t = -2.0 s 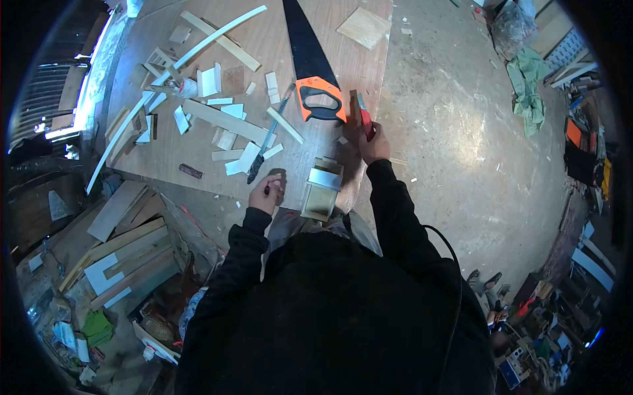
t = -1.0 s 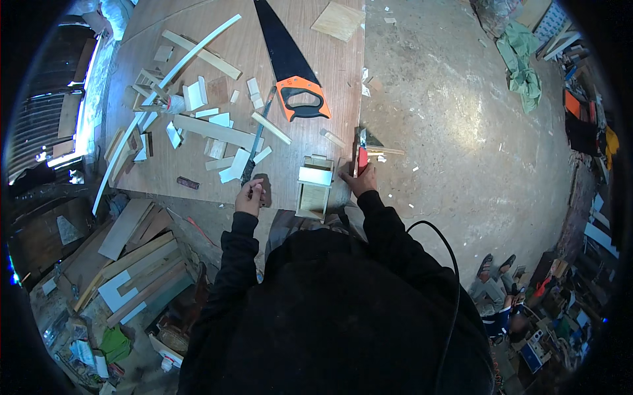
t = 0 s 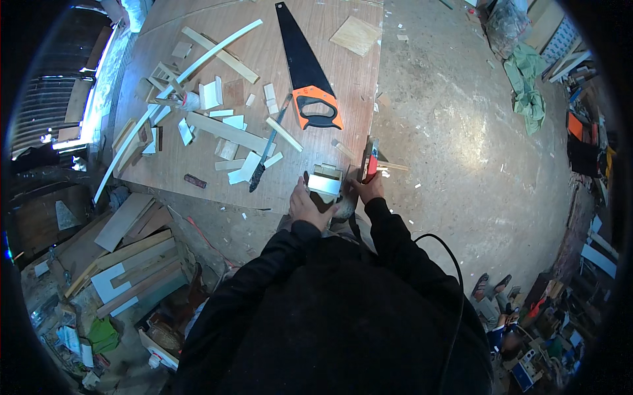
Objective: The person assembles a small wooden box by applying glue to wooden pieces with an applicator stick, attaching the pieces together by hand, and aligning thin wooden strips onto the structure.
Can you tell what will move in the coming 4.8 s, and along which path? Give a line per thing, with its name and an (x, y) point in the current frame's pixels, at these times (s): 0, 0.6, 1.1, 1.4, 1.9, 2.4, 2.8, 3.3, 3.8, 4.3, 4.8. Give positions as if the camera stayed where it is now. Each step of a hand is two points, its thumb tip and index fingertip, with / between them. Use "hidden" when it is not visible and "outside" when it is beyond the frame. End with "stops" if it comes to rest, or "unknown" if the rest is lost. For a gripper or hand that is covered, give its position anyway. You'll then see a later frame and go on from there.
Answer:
red utility knife: (373, 161) (377, 160) (357, 121) (346, 114) (345, 119) (345, 119) (345, 119) (345, 119) (345, 119) (345, 119) hidden
small wooden box: (324, 186) (327, 186) (326, 186) (325, 195) (325, 195) (325, 195) (328, 195) (323, 195) (312, 194) (294, 198) (291, 216)
small rectangular wooden panel: hidden hidden hidden hidden hidden hidden hidden hidden (304, 222) (277, 231) (261, 231)
left hand: (335, 204)/(301, 178) (338, 211)/(307, 178) (336, 208)/(308, 178) (289, 190)/(287, 189) (295, 182)/(305, 188) (300, 177)/(304, 187) (304, 172)/(305, 187) (303, 170)/(307, 181) (291, 165)/(304, 177) (253, 136)/(287, 159) (204, 102)/(277, 127)
right hand: (349, 181)/(370, 175) (353, 174)/(373, 174) (358, 136)/(368, 129) (348, 132)/(357, 119) (359, 198)/(353, 195) (350, 206)/(347, 198) (354, 205)/(349, 197) (348, 203)/(346, 193) (337, 199)/(336, 193) (332, 202)/(325, 174) (345, 229)/(328, 164)

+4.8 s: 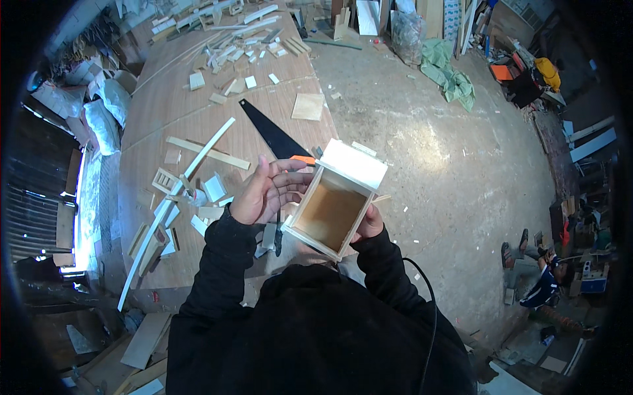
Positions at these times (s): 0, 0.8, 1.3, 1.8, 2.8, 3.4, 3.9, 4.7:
small wooden box: (336, 200) (350, 85) (372, 81) (330, 106) (322, 134) (323, 178) (324, 172) (329, 149)
small rectangular wooden panel: (313, 244) (216, 125) (147, 208) (161, 211) (220, 219) (242, 253) (246, 242) (257, 210)
left hand: (257, 154)/(302, 164) (340, 215)/(237, 114) (417, 233)/(341, 148) (437, 381)/(100, 239) (312, 283)/(235, 272) (321, 320)/(262, 306) (321, 304)/(256, 277) (317, 275)/(260, 240)
right hand: (368, 207)/(338, 182) (413, 124)/(349, 92) (465, 165)/(380, 66) (417, 158)/(318, 108) (377, 165)/(312, 136) (369, 200)/(318, 158) (372, 197)/(323, 152) (375, 176)/(325, 147)

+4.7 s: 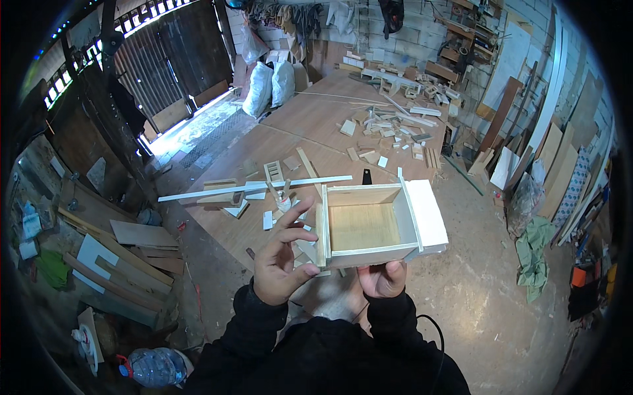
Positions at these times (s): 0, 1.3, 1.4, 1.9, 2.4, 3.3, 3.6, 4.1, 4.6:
small wooden box: (379, 223) (368, 224) (365, 226) (368, 245) (340, 301) (331, 300) (336, 304) (344, 306) (347, 280)
small rectangular wooden panel: (324, 225) (318, 230) (315, 230) (281, 243) (259, 240) (259, 204) (269, 201) (222, 184) (183, 210)
left hand: (321, 273)/(314, 234) (330, 270)/(301, 200) (326, 268)/(297, 200) (256, 256)/(271, 211) (238, 240)/(258, 224) (243, 191)/(269, 197) (253, 188)/(279, 195) (208, 178)/(227, 176) (172, 207)/(183, 203)
right hand: (395, 265)/(384, 232) (383, 259)/(376, 229) (380, 260)/(373, 230) (386, 262)/(376, 235) (352, 300)/(340, 298) (347, 304)/(338, 299) (353, 310)/(346, 309) (360, 312)/(358, 315) (372, 264)/(381, 264)

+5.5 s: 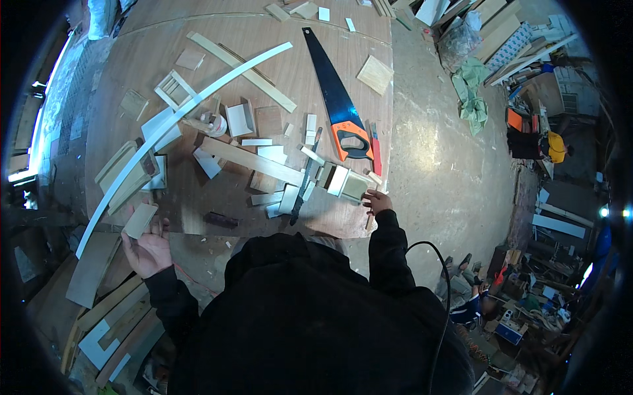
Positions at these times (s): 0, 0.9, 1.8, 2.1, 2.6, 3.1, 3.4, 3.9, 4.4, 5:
small rectangular wooden panel: (140, 220) (145, 240) (139, 271) (140, 269) (163, 266) (277, 311) (288, 290) (263, 255) (254, 239) (267, 190)
glue applicator stick: (198, 124) hidden (212, 121) (220, 105) (267, 264) (359, 368) (361, 329) (359, 334) (330, 316) (338, 314)
left hand: (122, 234)/(132, 205) (130, 261)/(131, 229) (128, 298)/(125, 249) (129, 301)/(123, 247) (149, 317)/(129, 216) (256, 385)/(187, 200) (251, 373)/(203, 166) (217, 338)/(187, 141) (195, 322)/(202, 138) (188, 254)/(272, 143)
right hand: (371, 197)/(367, 191) (360, 147)/(355, 143) (226, 110)/(228, 107) (250, 99)/(254, 97) (298, 247)/(283, 245) (349, 307)/(356, 292) (348, 271)/(366, 262) (353, 266)/(365, 253) (322, 263)/(339, 259) (321, 266)/(336, 256)

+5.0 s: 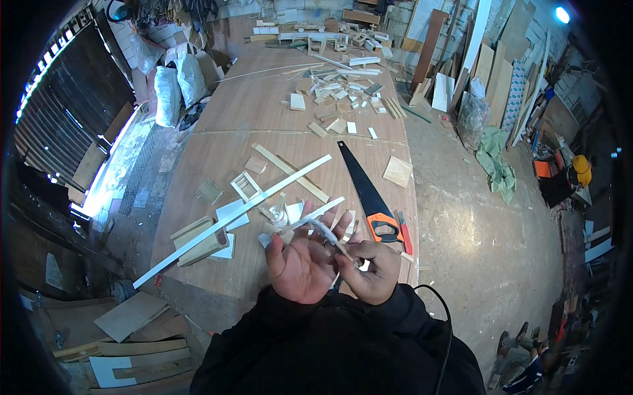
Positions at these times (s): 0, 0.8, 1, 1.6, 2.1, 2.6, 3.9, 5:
small rectangular wooden panel: (311, 216) (313, 234) (307, 238) (310, 256) (315, 254) (317, 256) (323, 238) (352, 296)
glue applicator stick: (332, 239) (365, 232) (375, 228) (355, 231) (344, 233) (343, 234) (352, 233) (390, 270)
left hand: (269, 237)/(314, 200) (302, 270)/(269, 205) (304, 274)/(254, 212) (292, 287)/(272, 210) (300, 284)/(281, 211) (303, 287)/(282, 213) (298, 248)/(310, 225) (330, 298)/(341, 280)
right hand: (338, 258)/(346, 252) (374, 249)/(378, 241) (383, 248)/(385, 240) (374, 249)/(375, 239) (369, 249)/(367, 239) (365, 248)/(364, 240) (378, 240)/(373, 236) (418, 263)/(413, 257)

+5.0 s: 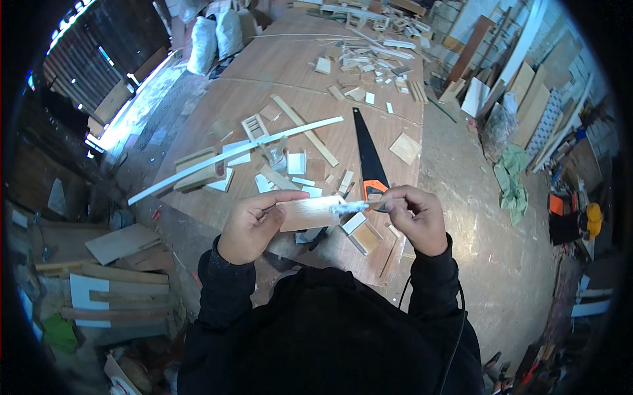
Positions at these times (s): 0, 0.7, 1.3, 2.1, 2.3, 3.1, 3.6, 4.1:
small rectangular wooden panel: (309, 213) (303, 235) (308, 229) (307, 232) (308, 234) (312, 235) (309, 234) (312, 214)
glue applicator stick: (358, 206) (346, 219) (361, 211) (355, 233) (358, 213) (359, 214) (356, 239) (373, 181)
left hand: (285, 206)/(303, 195) (277, 237)/(292, 220) (284, 228)/(300, 214) (283, 228)/(297, 213) (282, 233)/(299, 217) (287, 230)/(303, 215) (284, 231)/(301, 216) (295, 223)/(301, 207)
right hand: (388, 206)/(385, 200) (376, 208)/(370, 202) (382, 205)/(377, 196) (390, 223)/(382, 216) (391, 214)/(384, 206) (392, 212)/(386, 205) (393, 226)/(386, 222) (397, 194)/(390, 182)

